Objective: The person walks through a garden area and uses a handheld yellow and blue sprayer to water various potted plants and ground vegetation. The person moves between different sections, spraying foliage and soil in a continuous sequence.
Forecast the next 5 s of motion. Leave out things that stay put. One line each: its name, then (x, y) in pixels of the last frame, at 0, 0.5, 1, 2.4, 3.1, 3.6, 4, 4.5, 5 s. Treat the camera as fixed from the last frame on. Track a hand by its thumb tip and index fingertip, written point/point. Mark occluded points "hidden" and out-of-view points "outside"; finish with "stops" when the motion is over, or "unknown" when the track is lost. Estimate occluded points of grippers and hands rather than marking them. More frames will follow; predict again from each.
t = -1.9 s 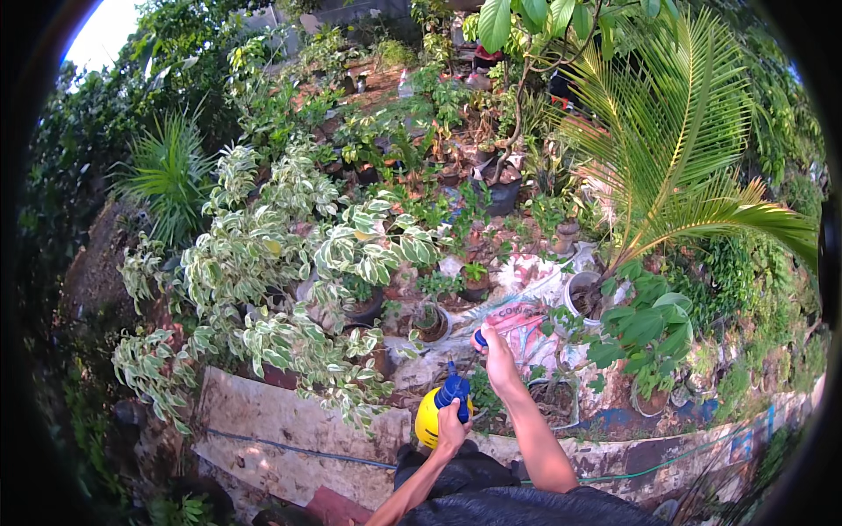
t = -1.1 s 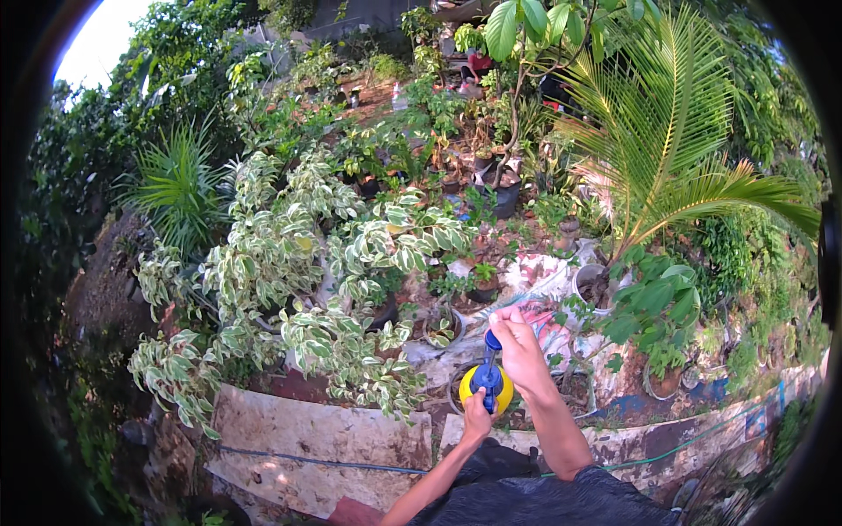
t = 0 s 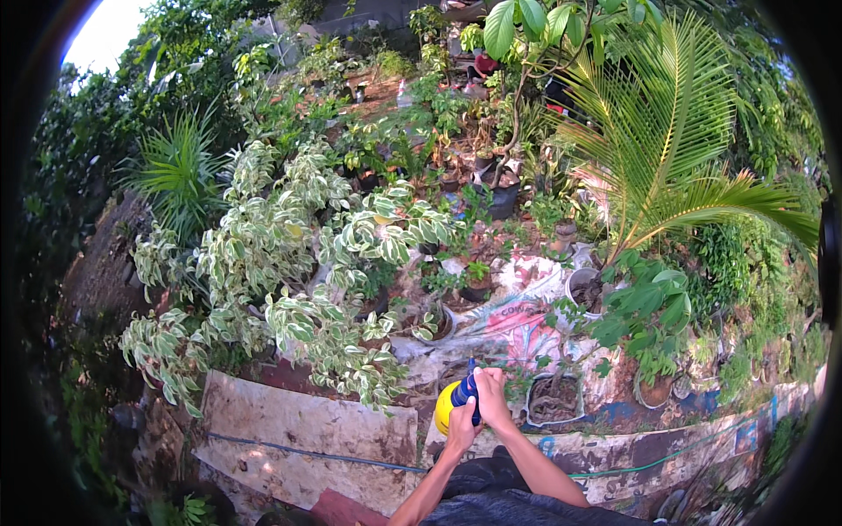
yellow and blue pump sprayer: (457, 404) (476, 402) (470, 407) (455, 411) (462, 417) stops
left hand: (467, 398)/(480, 419) (482, 394)/(494, 399) (472, 397)/(485, 412) (459, 404)/(473, 420) (466, 408)/(479, 423) stops
right hand: (477, 373)/(476, 378) (490, 384)/(494, 384) (482, 395)/(486, 399) (473, 403)/(471, 411) (478, 409)/(476, 416) stops

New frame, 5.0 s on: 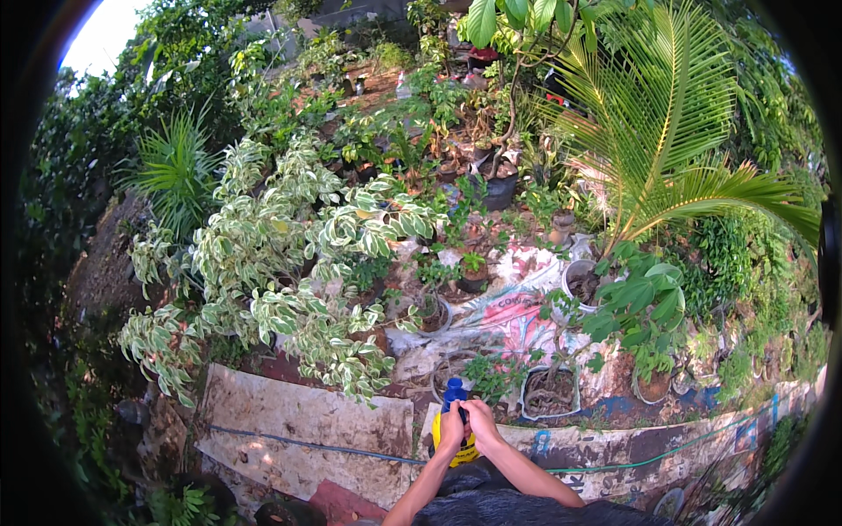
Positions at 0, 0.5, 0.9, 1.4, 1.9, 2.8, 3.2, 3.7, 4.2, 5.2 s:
yellow and blue pump sprayer: (453, 408) (461, 400) (480, 387) (477, 393) (476, 395) (480, 391) (484, 391) (490, 390) (497, 391) (498, 387)
left hand: (454, 400)/(467, 416) (472, 395)/(479, 412) (483, 386)/(489, 403) (481, 387)/(488, 404) (478, 389)/(485, 408) (485, 389)/(489, 406) (487, 388)/(493, 408) (495, 389)/(498, 405) (502, 387)/(504, 408) (503, 388)/(505, 406)
right hand: (464, 400)/(463, 406) (482, 390)/(480, 398) (498, 384)/(496, 390) (494, 387)/(491, 392) (490, 390)/(488, 394) (496, 388)/(493, 393) (499, 388)/(497, 393) (507, 388)/(504, 393) (517, 387)/(513, 392) (516, 387)/(513, 394)

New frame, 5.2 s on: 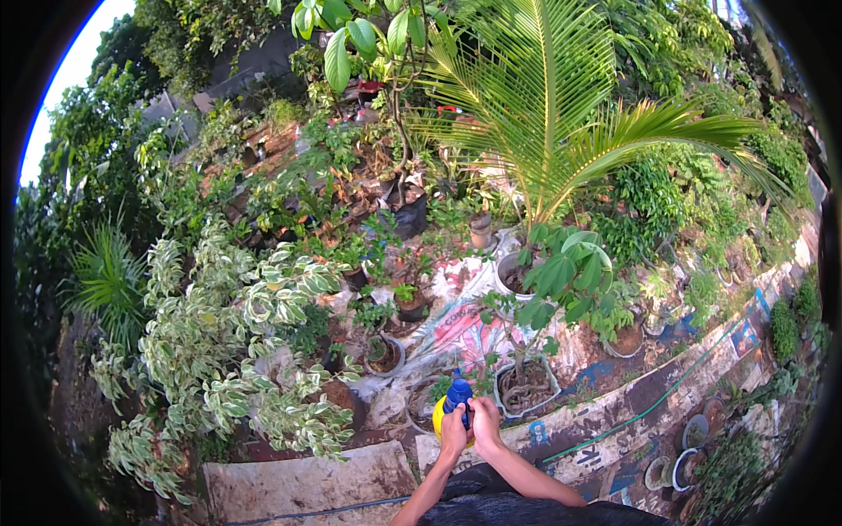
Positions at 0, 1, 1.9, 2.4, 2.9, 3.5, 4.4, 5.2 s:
yellow and blue pump sprayer: (454, 405) (455, 417) (513, 432) (573, 417) (608, 401) (611, 386) (603, 380) (615, 378)
left hand: (459, 404)/(469, 419) (462, 410)/(468, 431) (504, 436)/(506, 444) (571, 423)/(570, 434) (614, 398)/(608, 418) (615, 382)/(610, 399) (607, 377)/(601, 396) (618, 376)/(611, 396)
right hand: (472, 399)/(471, 406) (473, 414)/(464, 430) (520, 437)/(505, 438) (580, 417)/(566, 426) (619, 400)/(601, 412) (617, 385)/(604, 396) (611, 380)/(599, 389) (622, 379)/(609, 386)

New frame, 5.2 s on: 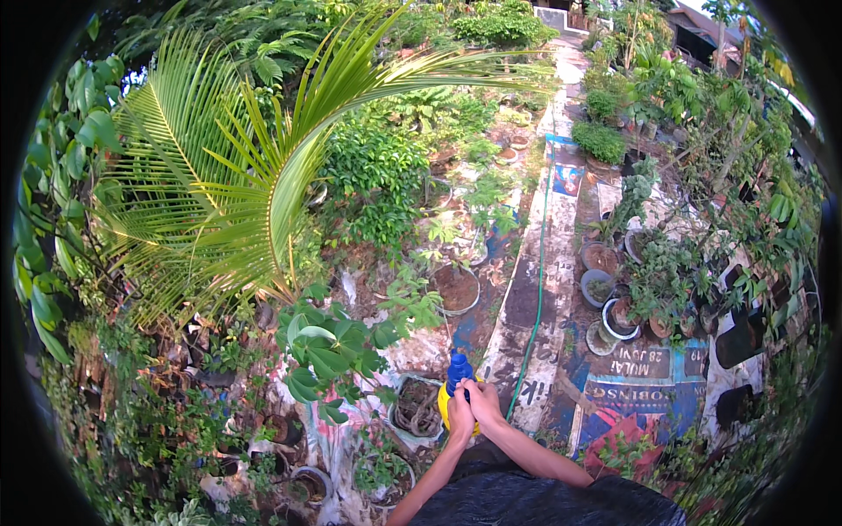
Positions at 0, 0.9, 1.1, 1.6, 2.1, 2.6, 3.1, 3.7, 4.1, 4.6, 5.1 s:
yellow and blue pump sprayer: (458, 384) (472, 381) (471, 383) (468, 387) (472, 389) (491, 396) (547, 379) (596, 325) (594, 306) (588, 297) (593, 289)
left hand: (456, 385)/(472, 395) (470, 380)/(483, 394) (469, 383)/(482, 391) (468, 385)/(481, 397) (473, 388)/(485, 402) (494, 398)/(500, 409) (551, 374)/(550, 392) (603, 320)/(595, 344) (601, 299)/(594, 322) (597, 292)/(592, 313) (598, 287)/(596, 306)
right hand: (464, 380)/(460, 393) (479, 377)/(474, 390) (479, 379)/(473, 391) (476, 381)/(471, 394) (482, 386)/(474, 399) (500, 396)/(490, 402) (556, 377)/(541, 384) (602, 324)/(591, 335) (600, 307)/(589, 313) (595, 300)/(584, 307) (599, 291)/(591, 298)

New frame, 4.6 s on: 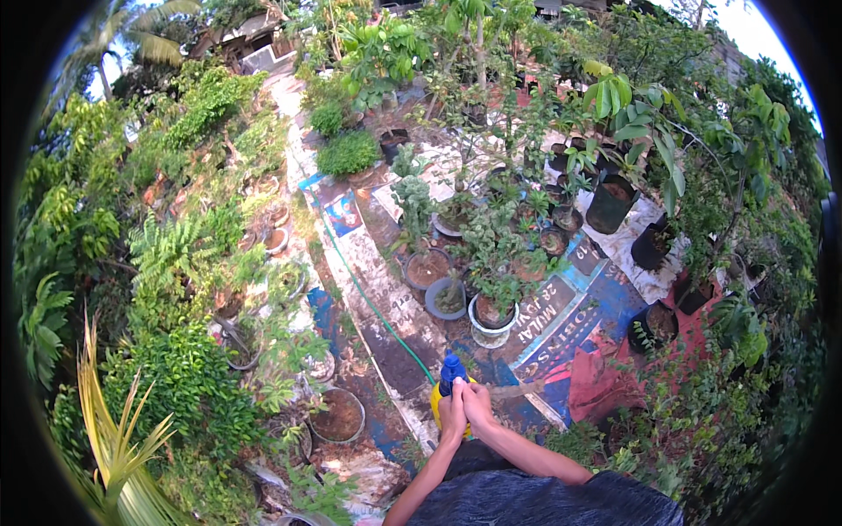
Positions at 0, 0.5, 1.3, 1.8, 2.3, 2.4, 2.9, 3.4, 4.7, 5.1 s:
yellow and blue pump sprayer: (451, 387) (449, 378) (448, 371) (450, 375) (450, 374) (451, 376) (451, 372) (457, 373) (531, 370) (564, 371)
left hand: (456, 381)/(469, 392) (453, 377)/(467, 385) (452, 367)/(467, 377) (453, 366)/(466, 380) (453, 363)/(466, 378) (453, 364)/(466, 378) (453, 362)/(465, 375) (460, 359)/(471, 376) (538, 369)/(537, 386) (569, 370)/(555, 393)
right hand: (460, 381)/(456, 395) (457, 376)/(456, 389) (457, 366)/(456, 383) (458, 367)/(456, 381) (458, 365)/(456, 380) (458, 365)/(456, 379) (458, 363)/(456, 377) (464, 361)/(459, 374) (534, 375)/(526, 387) (564, 375)/(551, 385)

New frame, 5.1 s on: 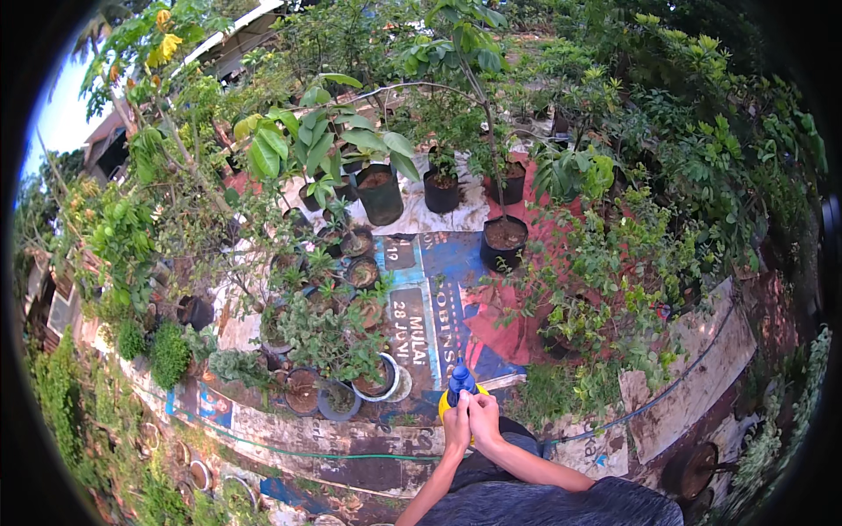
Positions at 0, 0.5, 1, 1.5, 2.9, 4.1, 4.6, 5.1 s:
yellow and blue pump sprayer: (460, 393) (479, 326) (474, 288) (448, 269) (457, 271) (461, 278) (460, 280) (461, 285)
left hand: (462, 394)/(474, 412) (484, 335)/(490, 353) (472, 307)/(474, 328) (445, 294)/(452, 308) (454, 299)/(459, 313) (454, 302)/(460, 320) (455, 295)/(462, 315) (458, 292)/(462, 317)
right hand: (464, 394)/(465, 410) (484, 333)/(485, 346) (469, 302)/(476, 312) (441, 288)/(452, 295) (451, 294)/(460, 300) stops

